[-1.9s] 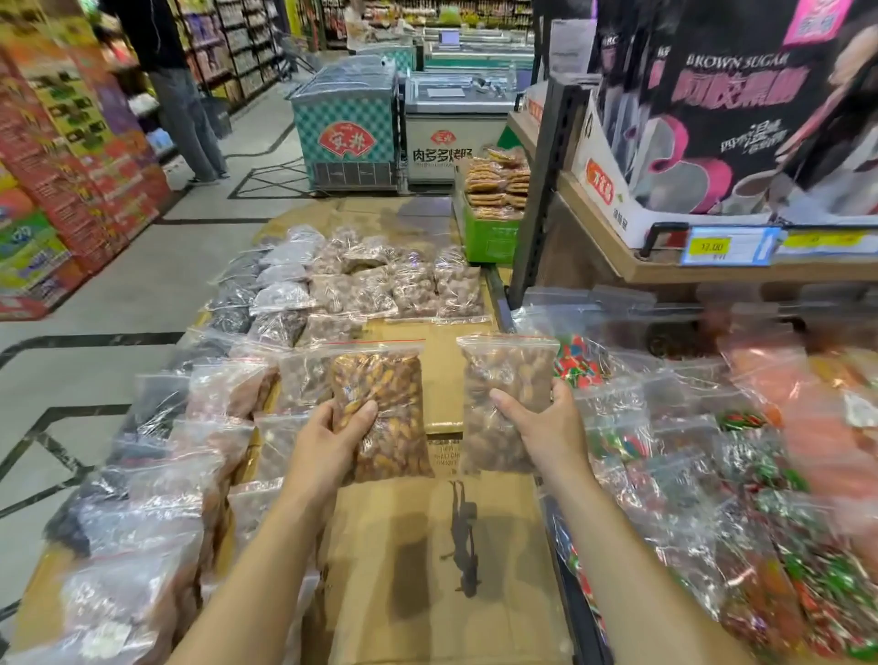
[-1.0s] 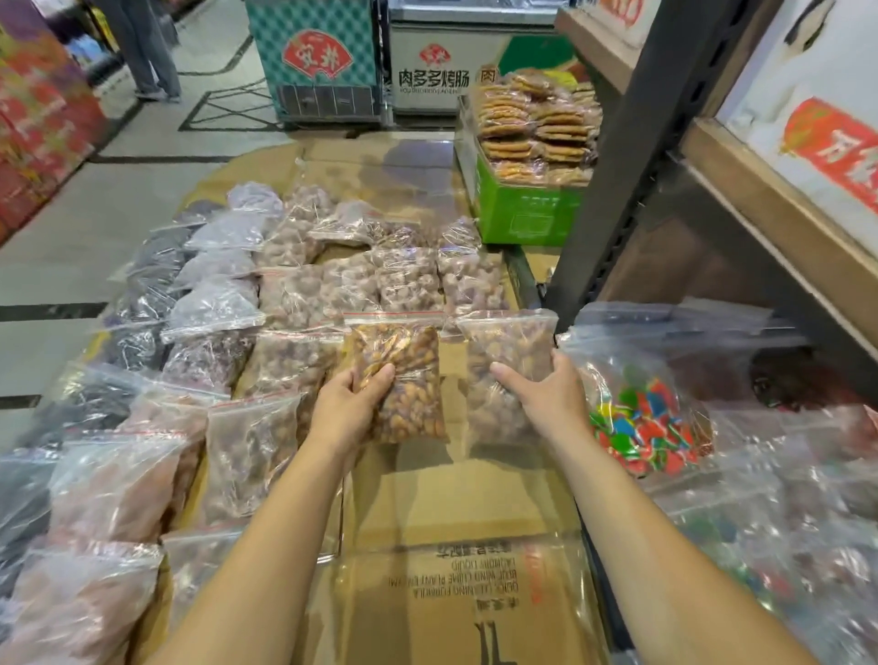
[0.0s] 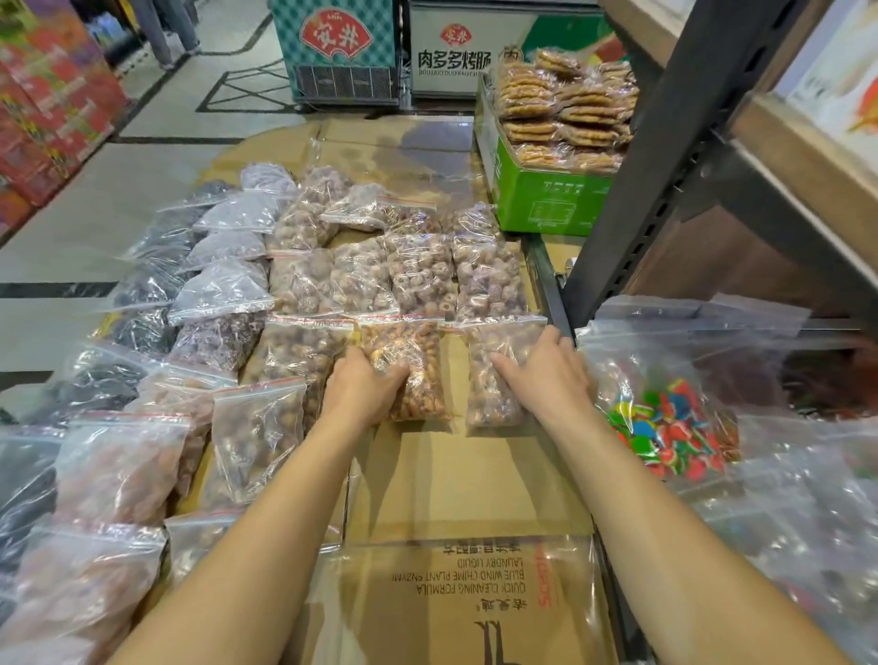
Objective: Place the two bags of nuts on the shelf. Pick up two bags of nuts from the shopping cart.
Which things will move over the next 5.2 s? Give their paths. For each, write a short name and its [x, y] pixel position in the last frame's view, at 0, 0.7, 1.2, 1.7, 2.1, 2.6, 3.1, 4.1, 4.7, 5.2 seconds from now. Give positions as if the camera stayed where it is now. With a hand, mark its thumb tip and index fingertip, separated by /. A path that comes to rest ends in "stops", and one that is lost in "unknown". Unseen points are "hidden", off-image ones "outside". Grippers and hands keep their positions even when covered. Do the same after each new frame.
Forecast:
left hand: [405, 358]/[361, 355] [431, 501]/[371, 434] outside outside outside unknown
right hand: [493, 350]/[547, 335] [562, 495]/[590, 428] outside/[711, 655] outside unknown

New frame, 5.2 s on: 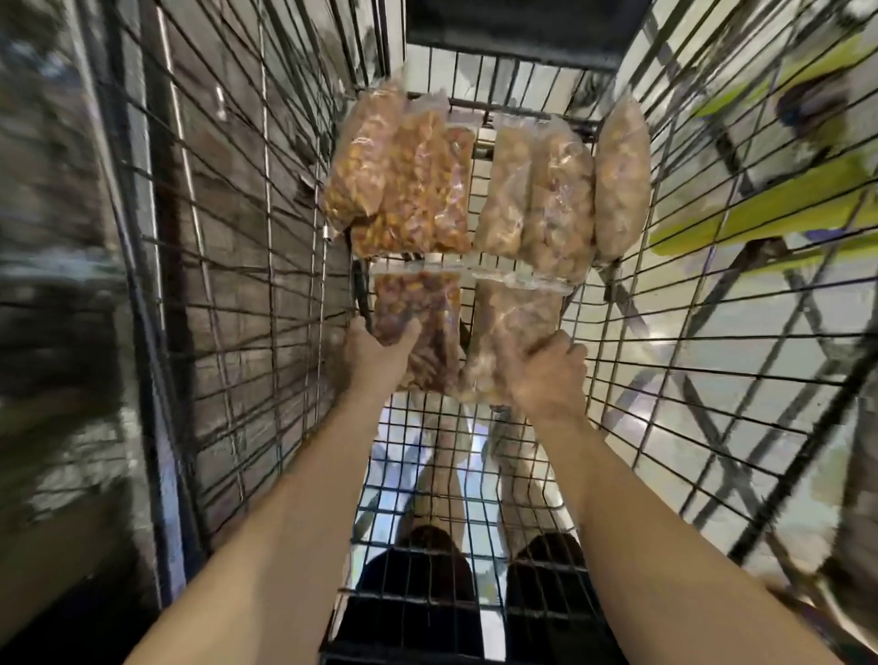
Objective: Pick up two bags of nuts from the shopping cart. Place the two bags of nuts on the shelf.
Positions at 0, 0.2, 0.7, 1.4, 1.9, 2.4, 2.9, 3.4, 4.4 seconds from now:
clear bag of almonds: [417, 326] [417, 325] [419, 322] [408, 341] [305, 601] hidden hidden hidden hidden
clear bag of pale round nuts: [510, 336] [510, 336] [509, 338] [526, 348] [620, 416] hidden hidden hidden hidden
left hand: [423, 312]/[365, 318] [421, 321]/[373, 325] [440, 321]/[406, 324] [427, 345]/[397, 340] [370, 565]/[315, 489] unknown
right hand: [497, 323]/[557, 338] [487, 322]/[536, 334] [481, 326]/[505, 329] [499, 353]/[517, 341] [582, 495]/[614, 455] unknown

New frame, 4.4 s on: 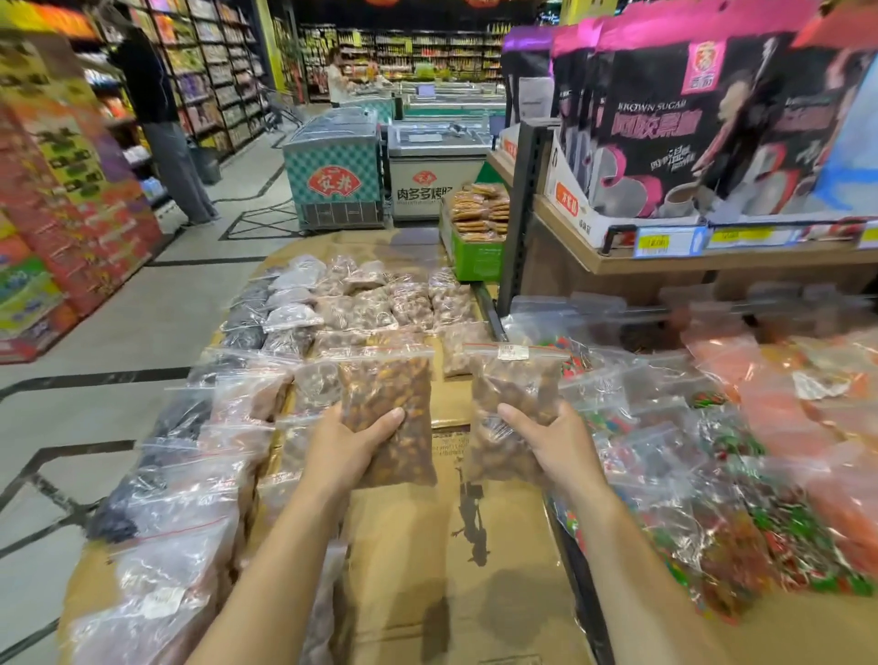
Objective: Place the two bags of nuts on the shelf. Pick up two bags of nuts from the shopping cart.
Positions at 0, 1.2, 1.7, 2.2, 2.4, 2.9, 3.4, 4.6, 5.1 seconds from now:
clear bag of almonds: [387, 417] [405, 389] [404, 398] [404, 390] [407, 384] [407, 384] [407, 384] [407, 384] hidden
clear bag of pale round nuts: [512, 413] [479, 386] [476, 389] [473, 379] [473, 377] [473, 377] [473, 377] [473, 377] hidden
left hand: [404, 411]/[390, 407] [417, 375]/[407, 364] [413, 375]/[390, 375] [410, 379]/[386, 380] [413, 373]/[387, 370] [414, 394]/[393, 361] [388, 467]/[377, 419] outside outside
right hand: [498, 407]/[515, 408] [464, 364]/[482, 369] [462, 365]/[479, 371] [464, 360]/[485, 344] [465, 362]/[481, 345] [473, 399]/[489, 360] [463, 473]/[497, 434] outside outside

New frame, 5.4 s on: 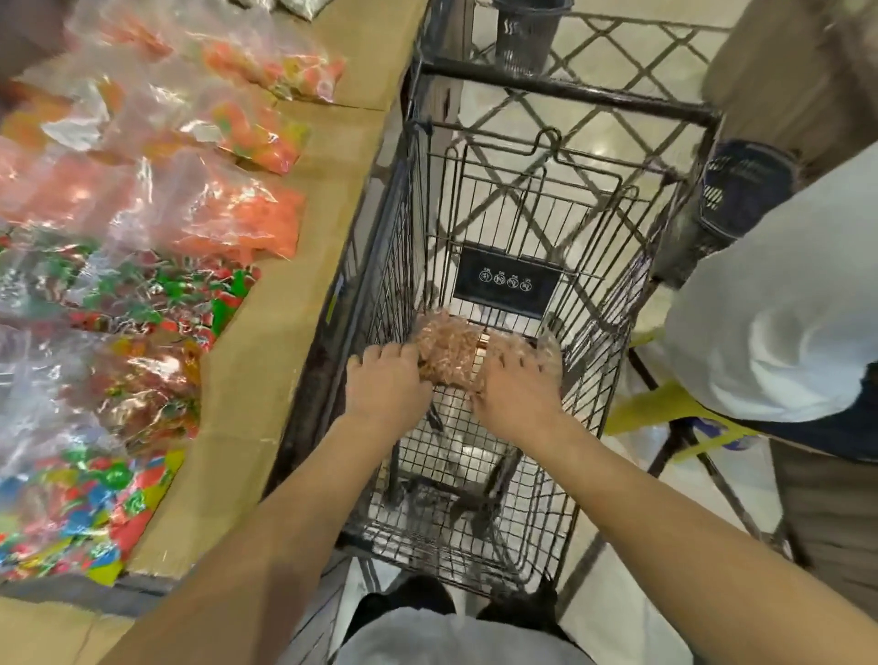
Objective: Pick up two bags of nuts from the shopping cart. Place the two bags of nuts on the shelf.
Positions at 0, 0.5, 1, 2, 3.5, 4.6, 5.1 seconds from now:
clear bag of almonds: [429, 339] [429, 339] [429, 339] [429, 332] [444, 353] [350, 475] outside
clear bag of pale round nuts: [549, 357] [549, 357] [549, 357] [543, 354] [511, 353] [551, 464] outside
left hand: [427, 379]/[407, 348] [446, 374]/[433, 349] [446, 357]/[424, 338] [441, 344]/[420, 326] [435, 351]/[433, 342] [345, 541]/[324, 468] outside
right hand: [470, 395]/[488, 349] [485, 383]/[512, 366] [512, 360]/[543, 353] [532, 366]/[553, 359] [533, 356]/[518, 350] [564, 454]/[533, 402] outside

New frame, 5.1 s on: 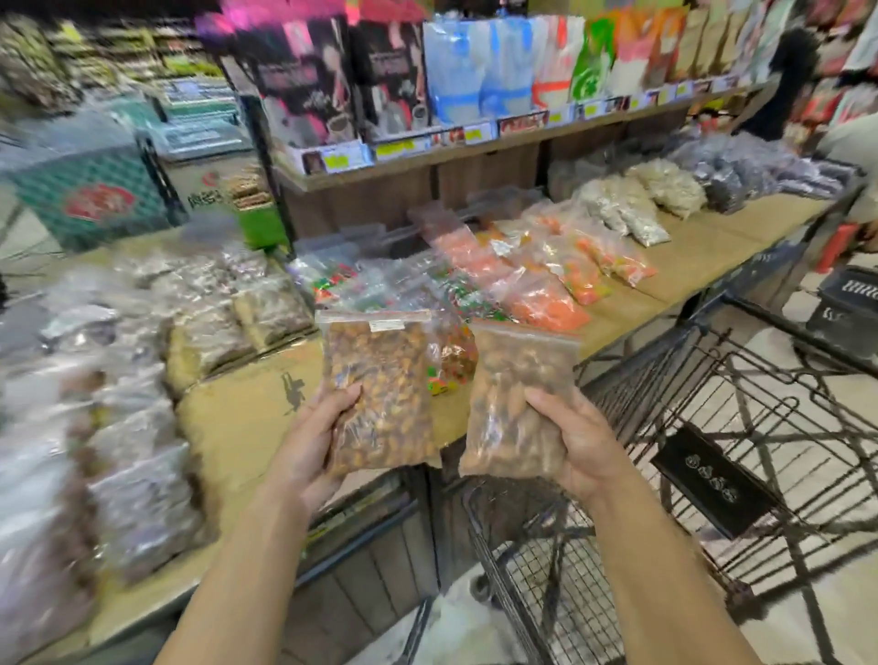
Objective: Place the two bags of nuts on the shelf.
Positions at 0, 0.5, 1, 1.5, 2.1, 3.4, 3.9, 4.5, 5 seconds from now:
clear bag of almonds: [380, 392] [206, 430] [143, 448] [192, 394] [222, 369] [243, 390] [239, 386] [236, 376] [236, 376]
clear bag of pale round nuts: [519, 402] [334, 413] [262, 400] [294, 334] [305, 323] [306, 350] stops
left hand: [362, 393]/[369, 372] [129, 451]/[159, 425] [59, 457]/[73, 435] [157, 367]/[159, 367] [203, 344]/[201, 340] [223, 364]/[216, 365] [210, 362]/[194, 368] [221, 360]/[203, 356] [239, 377]/[219, 366]
right hand: [524, 398]/[515, 376] [312, 414]/[324, 385] [240, 394]/[242, 377] [281, 321]/[283, 307] [292, 310]/[299, 302] [289, 340]/[306, 330] [285, 336]/[315, 309] [286, 332]/[297, 311] [293, 356]/[312, 331]

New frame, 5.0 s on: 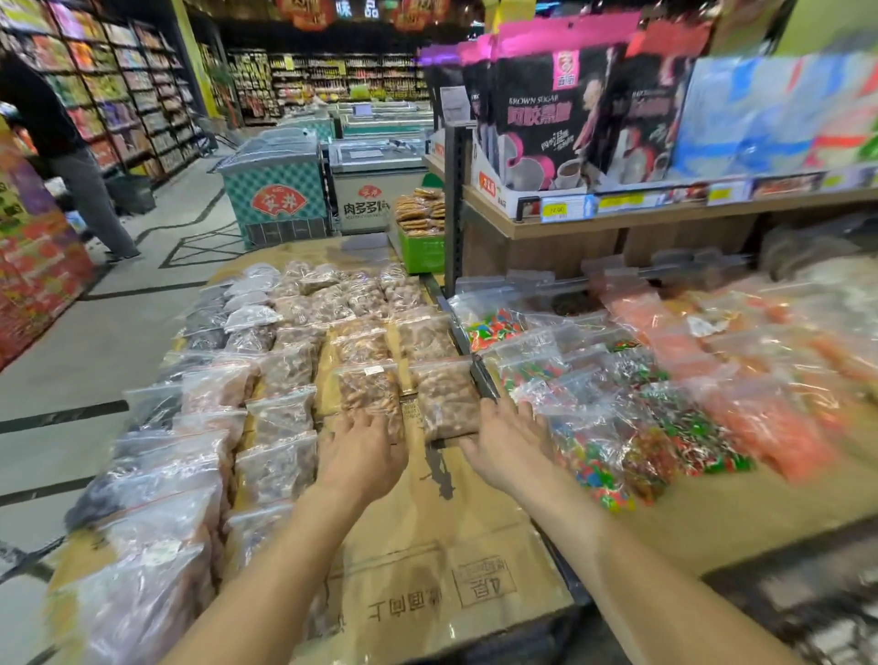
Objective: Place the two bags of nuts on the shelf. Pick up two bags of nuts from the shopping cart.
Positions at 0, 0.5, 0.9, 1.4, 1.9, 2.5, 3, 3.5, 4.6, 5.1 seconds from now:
left hand: [402, 445]/[379, 421] [428, 564]/[408, 515] [540, 617]/[514, 558] outside/[712, 642] outside/[816, 662] outside outside outside outside outside
right hand: [466, 435]/[487, 405] [484, 572]/[520, 535] [600, 647]/[638, 610] outside outside outside outside outside outside outside

